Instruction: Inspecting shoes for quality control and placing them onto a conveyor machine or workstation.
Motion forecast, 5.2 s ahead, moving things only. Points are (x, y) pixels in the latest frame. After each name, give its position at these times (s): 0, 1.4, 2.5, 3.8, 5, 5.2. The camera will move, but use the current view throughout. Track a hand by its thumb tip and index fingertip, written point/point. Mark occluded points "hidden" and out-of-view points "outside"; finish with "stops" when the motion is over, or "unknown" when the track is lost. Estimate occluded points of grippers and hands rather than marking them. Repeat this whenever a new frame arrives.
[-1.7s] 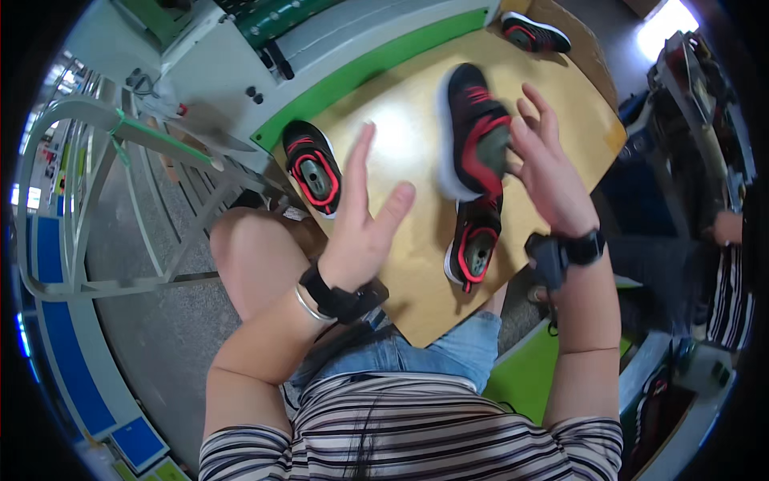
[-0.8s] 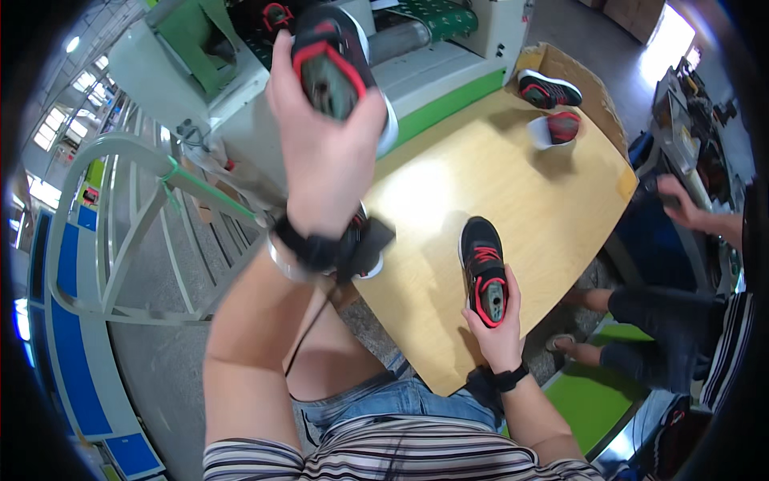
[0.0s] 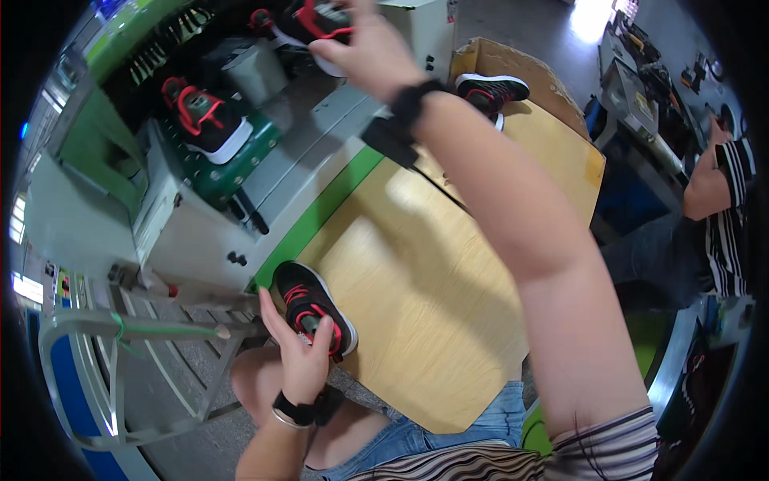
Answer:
black sneaker with red laces: (312, 310) (368, 314) (374, 313) (365, 308) (365, 296) (364, 296)
black sneaker with red laces: (315, 26) (280, 38) (280, 38) hidden hidden hidden
black sneaker with red laces: (495, 88) (495, 88) (495, 88) (481, 93) (511, 253) (497, 258)
black sneaker with red laces: (483, 107) (403, 297) (414, 288) (409, 294) (416, 284) (414, 284)
left hand: (324, 321)/(263, 289) (407, 340)/(350, 303) (412, 347)/(356, 307) (431, 351)/(424, 314) (432, 334)/(419, 292) (432, 334)/(418, 293)
right hand: (319, 39)/(336, 9) (412, 320)/(427, 271) (449, 201)/(469, 164) (459, 83)/(470, 74) (501, 271)/(532, 224) (505, 287)/(514, 240)

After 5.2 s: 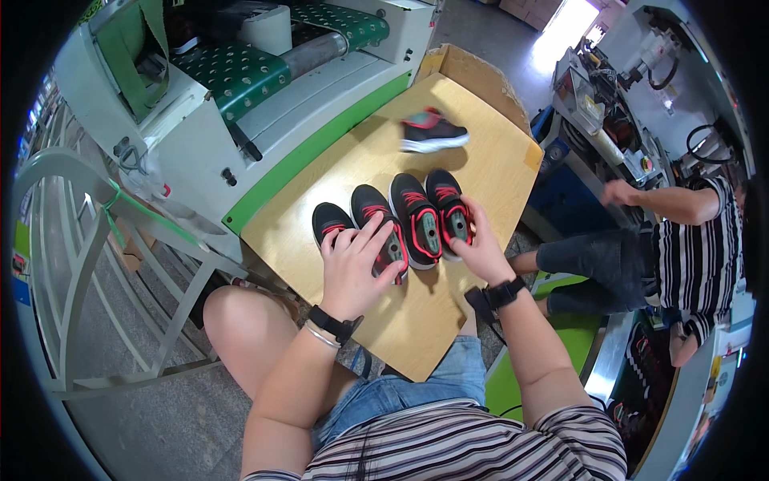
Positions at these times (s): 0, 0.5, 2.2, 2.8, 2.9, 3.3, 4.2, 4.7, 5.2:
black sneaker with red laces: (335, 233) (350, 253) (350, 253) (350, 253) (350, 253) (350, 253) (349, 86) (237, 28) (237, 28)
black sneaker with red laces: (451, 212) (460, 212) (467, 219) outside outside (314, 1) stops
black sneaker with red laces: (379, 228) (345, 253) stops
black sneaker with red laces: (433, 132) (433, 132) (281, 39) (221, 38) stops
black sneaker with red laces: hidden hidden hidden (385, 114) (385, 114) (374, 132) (437, 211) (449, 189) (326, 1)
left hand: (400, 265)/(389, 225) (392, 211)/(380, 180) (302, 72)/(292, 50) (397, 274)/(397, 221) (399, 275)/(399, 222) (396, 275)/(397, 219) (364, 89)/(331, 48) (305, 90)/(268, 64) (384, 263)/(376, 221)
right hand: (458, 237)/(465, 197) (446, 244)/(468, 213) (430, 237)/(457, 208) outside (367, 1)/outside (400, 149)/(401, 101) (415, 252)/(435, 208) (454, 216)/(467, 188) (352, 21)/outside

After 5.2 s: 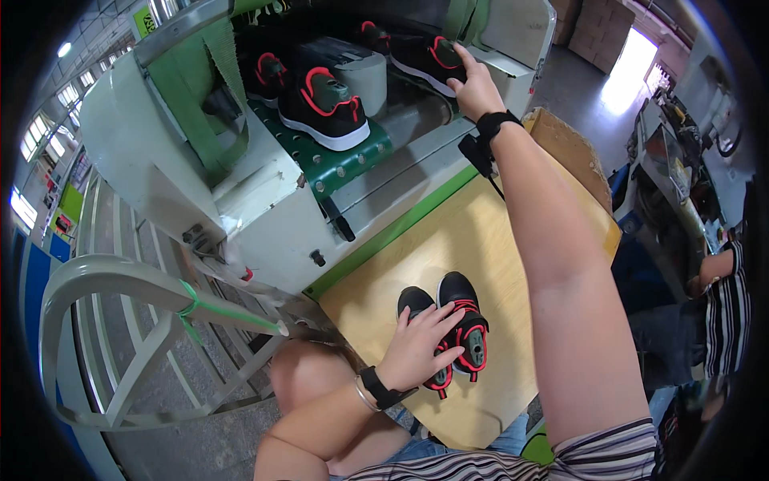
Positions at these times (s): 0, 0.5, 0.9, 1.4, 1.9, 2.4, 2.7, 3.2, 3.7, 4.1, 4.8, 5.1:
black sneaker with red laces: (423, 331) (423, 331) (423, 331) (423, 331) (423, 331) (401, 129) (333, 101) stops
black sneaker with red laces: (464, 321) (464, 321) (464, 321) (464, 321) (464, 321) (464, 321) (464, 321) (428, 331) (426, 337) (425, 338) (449, 345) (449, 345)
black sneaker with red laces: hidden (652, 258) (652, 258) (543, 183) (553, 257) (491, 336) (498, 322) (440, 63) (413, 58) stops
black sneaker with red laces: hidden hidden hidden hidden hidden hidden hidden hidden (544, 209) (530, 194) (498, 332) (491, 308)
left hand: (461, 353)/(461, 311) (458, 344)/(457, 305) (450, 340)/(448, 303) (451, 345)/(454, 310) (472, 365)/(451, 279) (451, 179)/(341, 118) (389, 130)/(302, 106) (454, 360)/(449, 316) (443, 353)/(402, 308) (436, 352)/(412, 313) (506, 377)/(491, 317) (512, 319)/(473, 268)
right hand: (450, 81)/(461, 43) (490, 368)/(488, 343) (482, 387)/(490, 356) (529, 212)/(549, 192) (565, 205)/(566, 195) (460, 346)/(486, 299) (503, 318)/(523, 286) (449, 84)/(458, 47) (475, 383)/(479, 342) (530, 196)/(547, 181) (559, 284)/(525, 278) (522, 334)/(518, 319)

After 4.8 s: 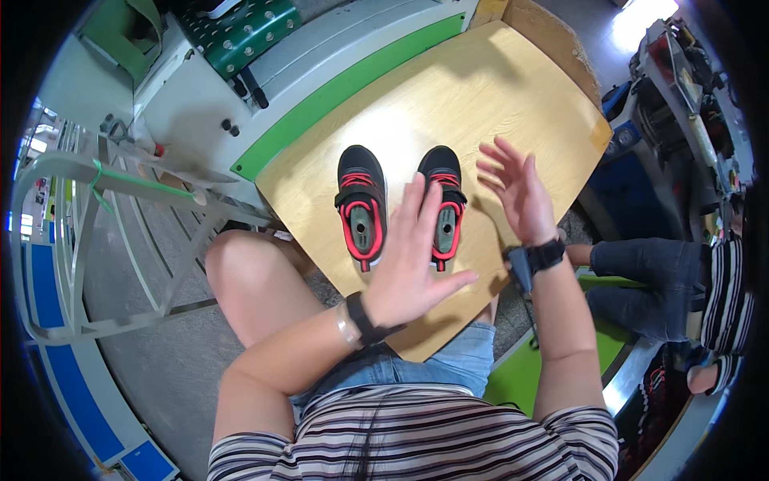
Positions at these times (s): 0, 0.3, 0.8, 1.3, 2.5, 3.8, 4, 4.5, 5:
black sneaker with red laces: (361, 204) (361, 204) (372, 195) outside hidden hidden hidden hidden hidden
black sneaker with red laces: (441, 202) (428, 171) outside (247, 4) hidden hidden hidden hidden hidden
blue sneaker with lime trim: hidden hidden hidden hidden outside (394, 265) (393, 263) (390, 258) (395, 264)
left hand: (458, 264)/(426, 180) (444, 178)/(398, 120) outside (383, 228)/(355, 171) (360, 167)/(340, 128) (381, 212)/(391, 213) (376, 211)/(388, 208) (368, 203)/(382, 201) (372, 210)/(385, 208)
right hand: (524, 155)/(483, 148) (481, 215)/(479, 199) (408, 207)/(439, 164) outside outside (561, 401)/(574, 392) outside outside outside

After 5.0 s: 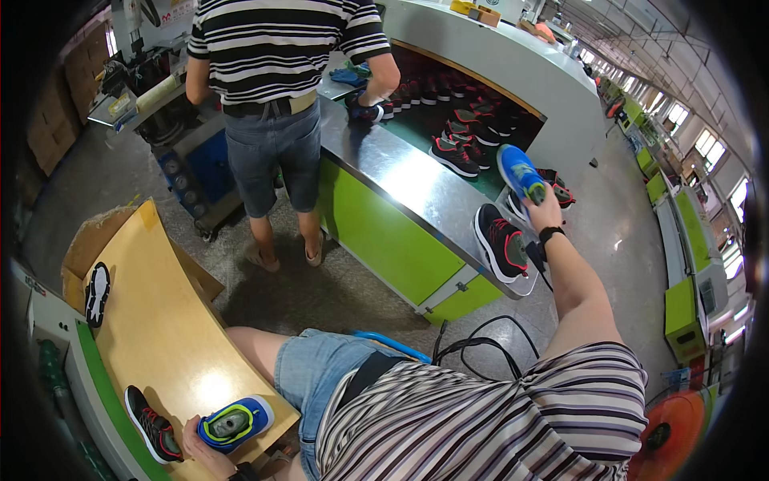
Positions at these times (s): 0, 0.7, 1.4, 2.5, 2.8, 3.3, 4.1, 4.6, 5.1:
black sneaker with red laces: (153, 423) (153, 423) (153, 423) (158, 423) (157, 419) (178, 443) (183, 439) (178, 428) (141, 425)
blue sneaker with lime trim: (234, 422) (225, 428) (215, 442) hidden hidden hidden hidden hidden hidden
blue sneaker with lime trim: (523, 176) (406, 187) (191, 305) hidden hidden hidden hidden hidden hidden
black sneaker with red laces: hidden hidden hidden (143, 206) (143, 206) (143, 206) (136, 333) (162, 389) hidden
left hand: (190, 436)/(197, 424) (217, 420)/(187, 431) (222, 453)/(188, 442) (194, 429)/(152, 431) (184, 429)/(147, 431) (187, 448)/(203, 464) (233, 439)/(194, 461) (201, 427)/(174, 446) outside
right hand: (522, 199)/(538, 183) (421, 215)/(442, 193) (242, 280)/(239, 263) (237, 391)/(205, 381) (237, 390)/(208, 379) (204, 387)/(184, 376) (123, 339)/(123, 306) (181, 389)/(156, 362) (155, 423)/(127, 388)

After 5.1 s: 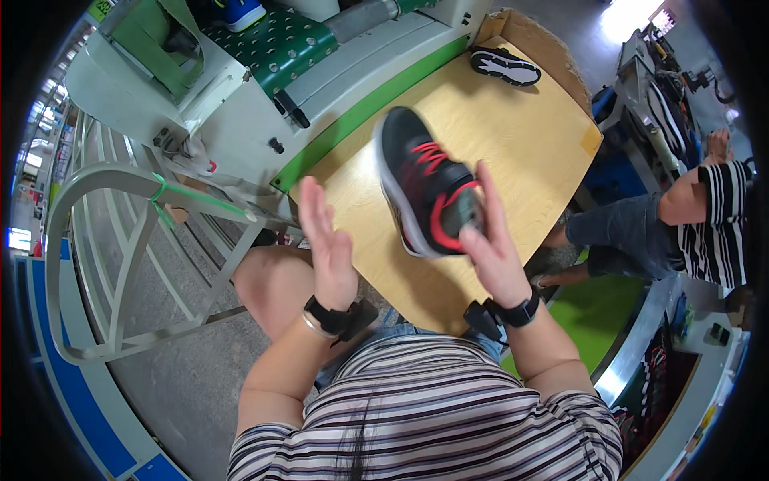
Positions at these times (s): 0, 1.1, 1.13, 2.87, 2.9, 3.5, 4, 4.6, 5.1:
black sneaker with red laces: (427, 180) outside outside outside stops
black sneaker with red laces: (505, 66) (505, 66) (505, 66) (481, 223) (479, 223) (371, 268) (383, 261) (358, 134) (265, 20)
black sneaker with red laces: hidden (276, 12) (264, 18) (227, 17) stops
black sneaker with red laces: hidden (448, 103) (448, 103) (423, 106) (408, 119) (403, 194) (403, 197) (456, 109) outside
left hand: (353, 233)/(310, 184) (302, 10)/outside (304, 8)/outside (398, 132)/(377, 112) (375, 136)/(362, 121) (361, 172)/(362, 163) (382, 281)/(377, 293) (363, 157)/(337, 116) (316, 43)/(264, 28)
right hand: (458, 233)/(476, 168) outside outside (471, 252)/(504, 213) (469, 254)/(502, 215) (411, 274)/(397, 245) (418, 224)/(419, 181) (473, 127)/(495, 101) (398, 1)/outside

